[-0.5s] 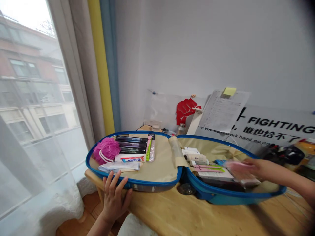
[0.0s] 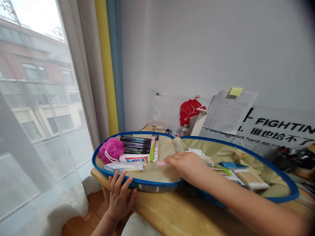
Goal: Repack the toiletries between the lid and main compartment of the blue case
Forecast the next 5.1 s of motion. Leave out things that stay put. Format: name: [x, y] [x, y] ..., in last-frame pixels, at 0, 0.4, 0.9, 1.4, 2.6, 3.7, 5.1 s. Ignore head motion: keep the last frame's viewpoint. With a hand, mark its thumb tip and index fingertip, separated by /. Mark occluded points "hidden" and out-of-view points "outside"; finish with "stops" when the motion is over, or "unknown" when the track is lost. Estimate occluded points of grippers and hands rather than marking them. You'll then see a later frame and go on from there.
pink and green slim packet: [220, 170] [220, 170] [220, 170] [220, 170] [208, 165] [156, 147] [155, 149]

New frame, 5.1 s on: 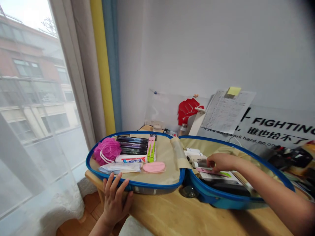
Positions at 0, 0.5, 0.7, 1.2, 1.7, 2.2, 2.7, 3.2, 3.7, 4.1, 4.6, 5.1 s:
pink and green slim packet: [214, 172] [211, 172] [212, 171] [169, 137] [156, 148] stops
cream cosmetic tube: [200, 164] [200, 164] [200, 164] [200, 164] [200, 164] [200, 164] [200, 164] [200, 164] [200, 164] [200, 164] [199, 159] [193, 134]
right hand: [215, 171]/[208, 169] [215, 174]/[211, 171] [215, 171]/[214, 169] [168, 136]/[174, 139] [155, 146]/[158, 149] [155, 147]/[159, 151] [155, 146]/[159, 151] [174, 130]/[172, 130] [213, 159]/[207, 157] [211, 163]/[204, 157] [205, 161]/[201, 157] [197, 140]/[195, 138]

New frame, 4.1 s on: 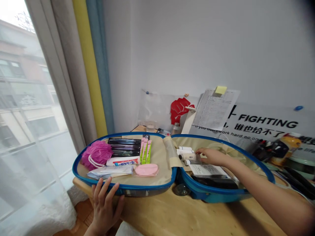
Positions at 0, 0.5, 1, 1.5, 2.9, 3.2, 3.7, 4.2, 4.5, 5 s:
cream cosmetic tube: [194, 161] [191, 157] [184, 133] [122, 158] [120, 163] stops
white squeeze tube: [185, 152] [185, 152] [185, 152] [185, 152] [185, 152] [185, 152] [162, 135] [123, 153] stops
right hand: [202, 160]/[196, 154] [197, 158]/[193, 154] [189, 138]/[187, 136] [130, 160]/[130, 155] [193, 155]/[189, 151] [194, 156]/[190, 154] [170, 142]/[168, 137] [132, 154]/[130, 150] [134, 153]/[130, 153] [157, 137]/[155, 137]

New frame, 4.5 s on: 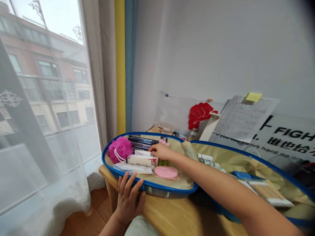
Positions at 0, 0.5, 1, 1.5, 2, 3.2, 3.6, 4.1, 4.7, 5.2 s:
small dark tube with white cap: [206, 162] [206, 162] [206, 162] [212, 157] [151, 143] [144, 148] [144, 148] [144, 148] hidden hidden
small white tube: [205, 157] [205, 157] [205, 157] [205, 157] [205, 157] [205, 157] [204, 156] [202, 135] [146, 144] [140, 146]
right hand: [152, 153]/[148, 153] [178, 140]/[174, 141] [220, 174]/[210, 171] [213, 161]/[212, 159] [157, 145]/[154, 142] [188, 135]/[183, 135] [208, 159]/[201, 156] [202, 140]/[200, 138] [147, 145]/[147, 142] [141, 148]/[142, 144]

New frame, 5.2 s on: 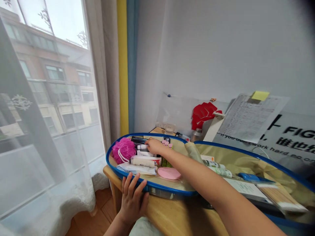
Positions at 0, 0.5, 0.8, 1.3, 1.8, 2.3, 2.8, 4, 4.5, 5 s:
white rectangular box: [245, 189] [245, 189] [245, 189] [244, 175] [243, 166] [152, 134] [139, 138] [143, 139] stops
black folded mini tripod: [249, 202] [249, 202] [249, 202] [249, 202] [249, 202] hidden hidden [252, 202] [225, 159] [143, 167]
left hand: [143, 190]/[146, 181] [143, 190]/[146, 180] [143, 190]/[145, 180] [143, 189]/[145, 180] [143, 189]/[145, 180] [143, 189]/[145, 180] [143, 190]/[145, 181] [143, 189]/[146, 180] [143, 189]/[145, 179] [140, 187]/[141, 175]
right hand: [144, 148]/[145, 145] [177, 141]/[173, 140] [232, 178]/[219, 171] unknown

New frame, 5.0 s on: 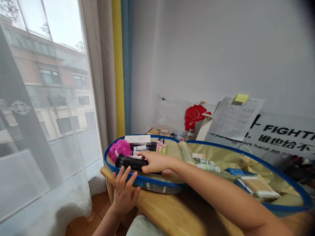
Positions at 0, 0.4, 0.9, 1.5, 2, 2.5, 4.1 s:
black folded mini tripod: [138, 165] [141, 169] stops
small white and orange box: [199, 156] [199, 156] [199, 156] [198, 155] [196, 136] [160, 156] [159, 156]
left hand: [136, 183]/[136, 172] [137, 171]/[139, 157] [135, 170]/[138, 160] stops
right hand: [143, 170]/[136, 155] [140, 175]/[138, 152] [196, 148]/[194, 148] [196, 156]/[197, 154] [198, 135]/[195, 132] [159, 152]/[157, 150] [206, 163]/[202, 160]

